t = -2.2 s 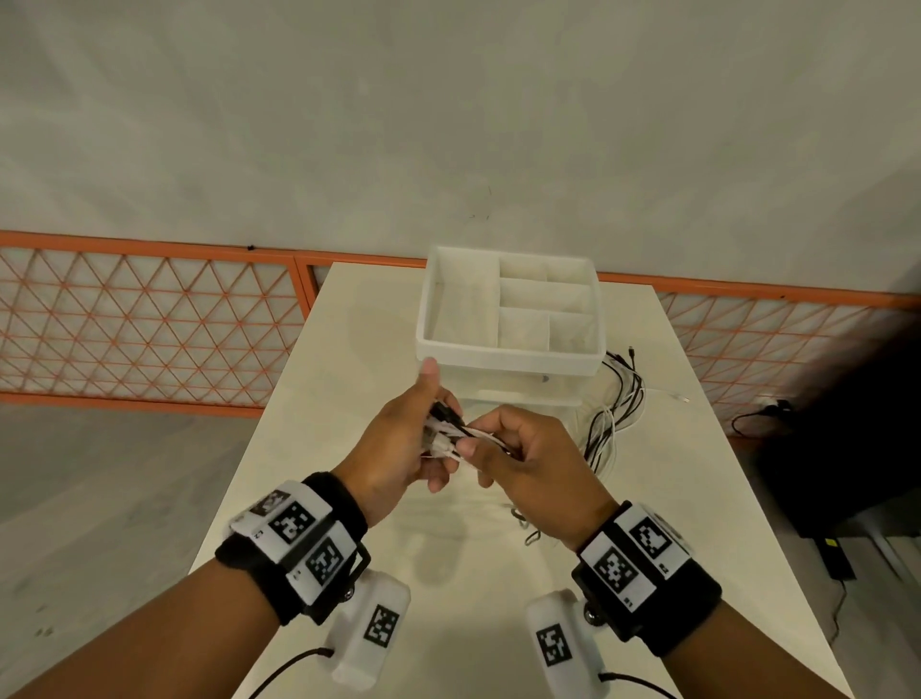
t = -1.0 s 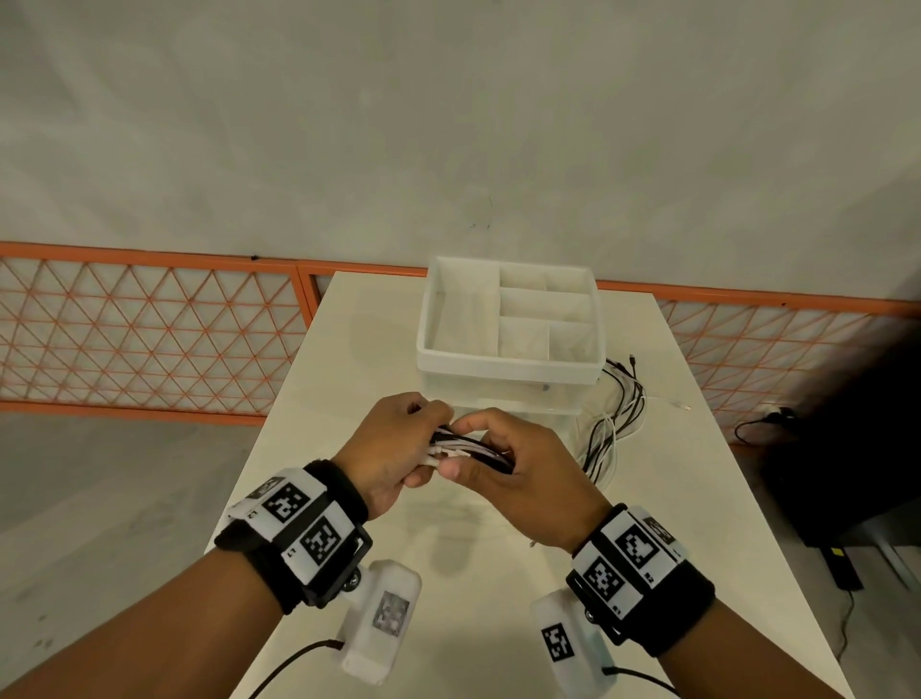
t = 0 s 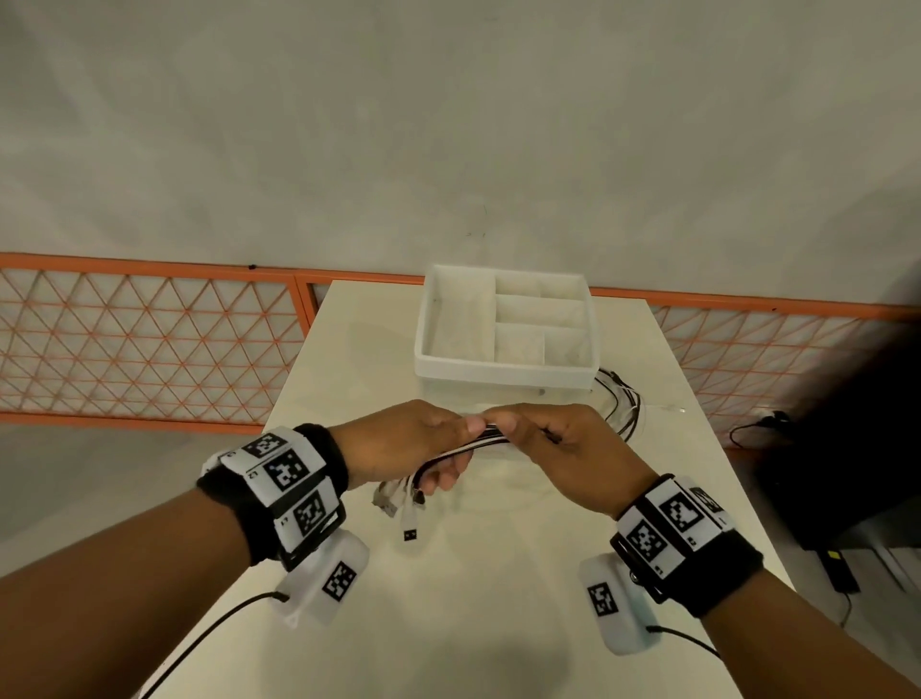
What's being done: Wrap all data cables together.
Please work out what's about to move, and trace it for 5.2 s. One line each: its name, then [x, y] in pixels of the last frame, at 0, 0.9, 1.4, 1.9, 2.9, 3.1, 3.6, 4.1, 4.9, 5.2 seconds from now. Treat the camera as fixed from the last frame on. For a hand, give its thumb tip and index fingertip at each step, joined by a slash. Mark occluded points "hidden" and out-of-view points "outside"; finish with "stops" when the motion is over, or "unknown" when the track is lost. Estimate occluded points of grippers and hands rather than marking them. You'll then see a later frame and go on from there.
bundle of black and white data cables: [475, 440] [464, 412] [477, 375] [453, 315] [465, 344] [461, 347] [464, 376] [457, 354] [412, 300] [467, 422]
left hand: [489, 416]/[462, 468] [440, 388]/[414, 431] [427, 329]/[413, 379] [518, 309]/[538, 369] [496, 393]/[487, 406] [516, 401]/[484, 410] [528, 401]/[491, 425] [478, 369]/[457, 416] [438, 282]/[442, 338] [501, 475]/[468, 465]
right hand: [500, 422]/[478, 430] [519, 425]/[485, 380] [544, 405]/[524, 421] [472, 361]/[447, 348] [484, 357]/[448, 301] [483, 353]/[489, 345] [457, 352]/[455, 332] [452, 361]/[456, 291] [437, 482]/[465, 495] [518, 440]/[544, 436]

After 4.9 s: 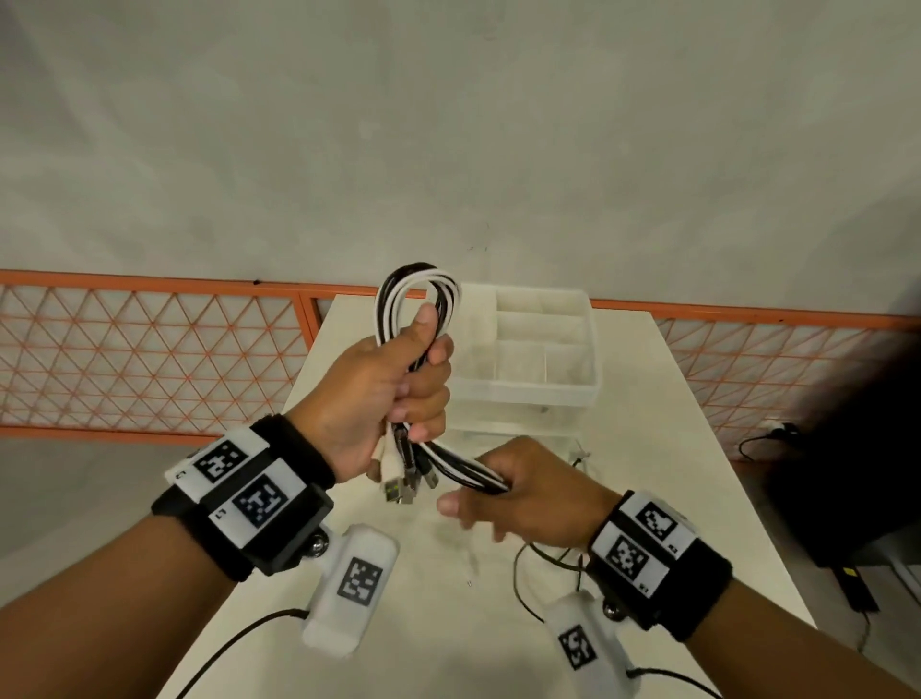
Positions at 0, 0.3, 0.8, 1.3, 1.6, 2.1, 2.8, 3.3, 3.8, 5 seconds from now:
bundle of black and white data cables: [410, 324] [467, 445] [438, 411] [454, 384] [417, 402] [415, 386] [477, 451] [459, 423] [455, 428] [411, 381]
left hand: [436, 307]/[440, 363] [502, 501]/[468, 489] [464, 434]/[456, 452] [498, 357]/[504, 426] [455, 355]/[453, 386] [449, 346]/[448, 382] [531, 495]/[503, 490] [488, 447]/[471, 459] [501, 444]/[505, 426] [462, 385]/[472, 370]
right hand: [436, 508]/[465, 521] [520, 463]/[546, 460] [518, 396]/[527, 408] [488, 386]/[464, 383] [450, 461]/[421, 400] [437, 494]/[433, 456] [514, 449]/[527, 464] [494, 433]/[495, 421] [496, 386]/[488, 371] [446, 446]/[430, 396]

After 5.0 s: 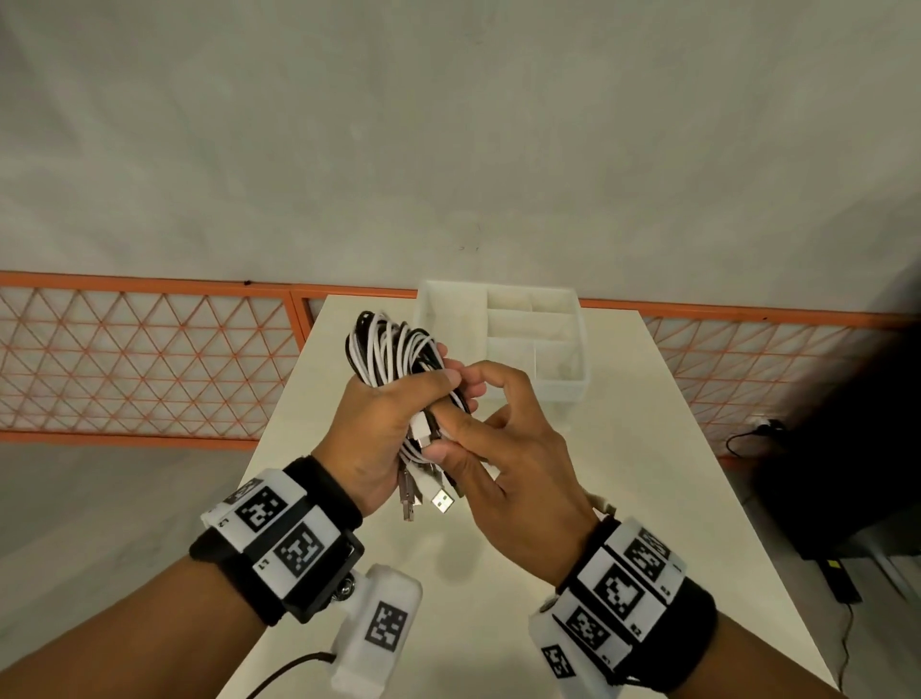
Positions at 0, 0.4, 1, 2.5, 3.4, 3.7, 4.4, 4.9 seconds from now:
bundle of black and white data cables: [403, 375] [389, 380] [443, 430] [422, 392] [432, 379] [425, 384] [432, 398] [442, 425]
left hand: [452, 378]/[462, 364] [421, 346]/[431, 351] [496, 442]/[490, 450] [470, 370]/[477, 377] [460, 383]/[466, 386] [454, 402]/[451, 399] [466, 375]/[478, 386] [472, 418]/[489, 410]
right hand: [437, 437]/[421, 389] [459, 444]/[458, 457] [509, 427]/[507, 446] [478, 359]/[464, 354] [486, 370]/[473, 370] [469, 400]/[463, 405] [474, 416]/[447, 426] [463, 371]/[465, 357]

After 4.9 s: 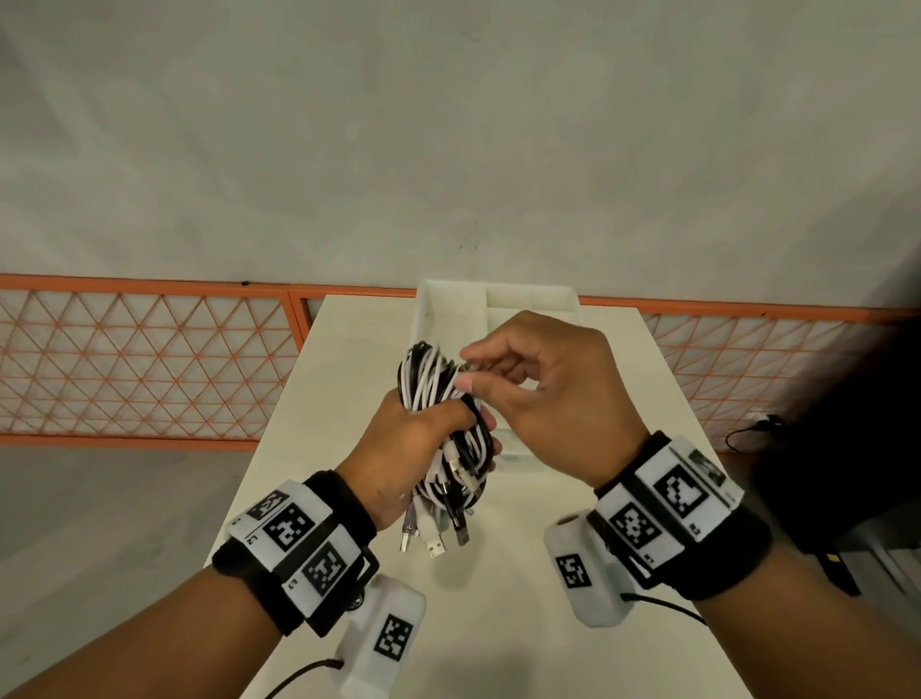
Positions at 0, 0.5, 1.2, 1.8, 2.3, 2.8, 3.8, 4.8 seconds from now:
bundle of black and white data cables: [443, 425] [442, 428] [440, 415] [434, 387] [454, 388] [460, 411] [463, 442] [465, 404]
left hand: [474, 418]/[490, 410] [501, 420]/[510, 397] [480, 413]/[492, 389] [462, 393]/[468, 379] [491, 403]/[482, 375] [472, 427]/[471, 393] [480, 454]/[474, 434] [479, 424]/[475, 394]
right hand: [464, 371]/[466, 357] [480, 395]/[459, 394] [483, 386]/[478, 366] [409, 468]/[447, 343] [438, 439]/[460, 357] [445, 472]/[457, 383] [464, 497]/[460, 427] [453, 459]/[467, 393]

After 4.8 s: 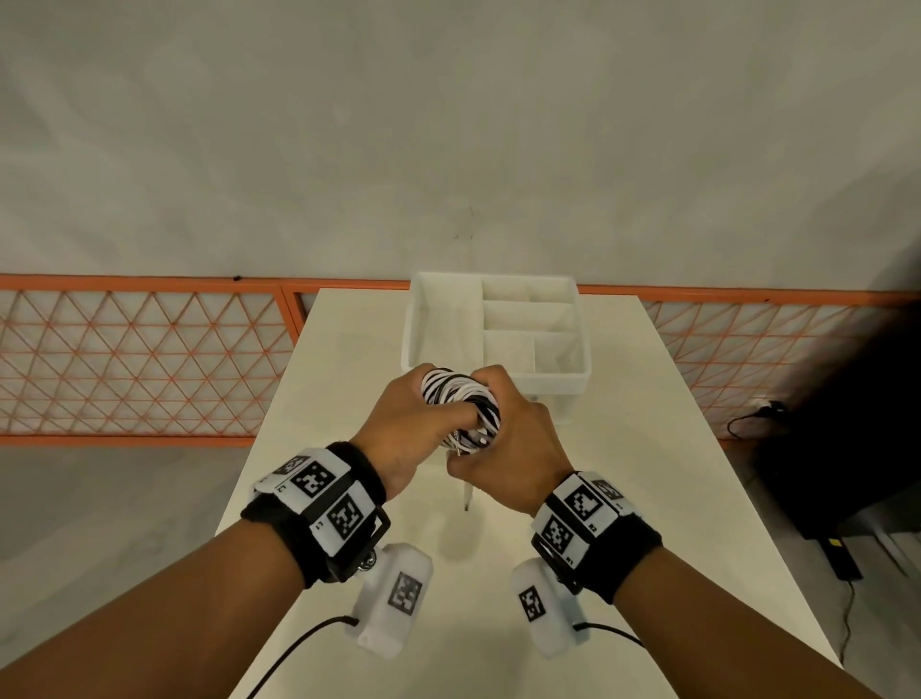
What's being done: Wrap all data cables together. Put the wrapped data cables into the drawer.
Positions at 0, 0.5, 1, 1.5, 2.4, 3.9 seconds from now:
bundle of black and white data cables: [460, 404] [464, 442] [533, 464] [540, 461] [475, 445] [502, 453]
clear plastic organizer drawer: hidden hidden [487, 443] [491, 446] [456, 455] [489, 451]
left hand: [476, 424]/[471, 393] [474, 457]/[465, 434] [474, 447]/[474, 449] [495, 423]/[493, 441] [457, 493]/[453, 477] [479, 461]/[476, 447]
right hand: [449, 460]/[463, 391] [465, 494]/[466, 425] [531, 508]/[535, 447] [533, 504]/[538, 442] [502, 474]/[474, 419] [527, 499]/[507, 484]

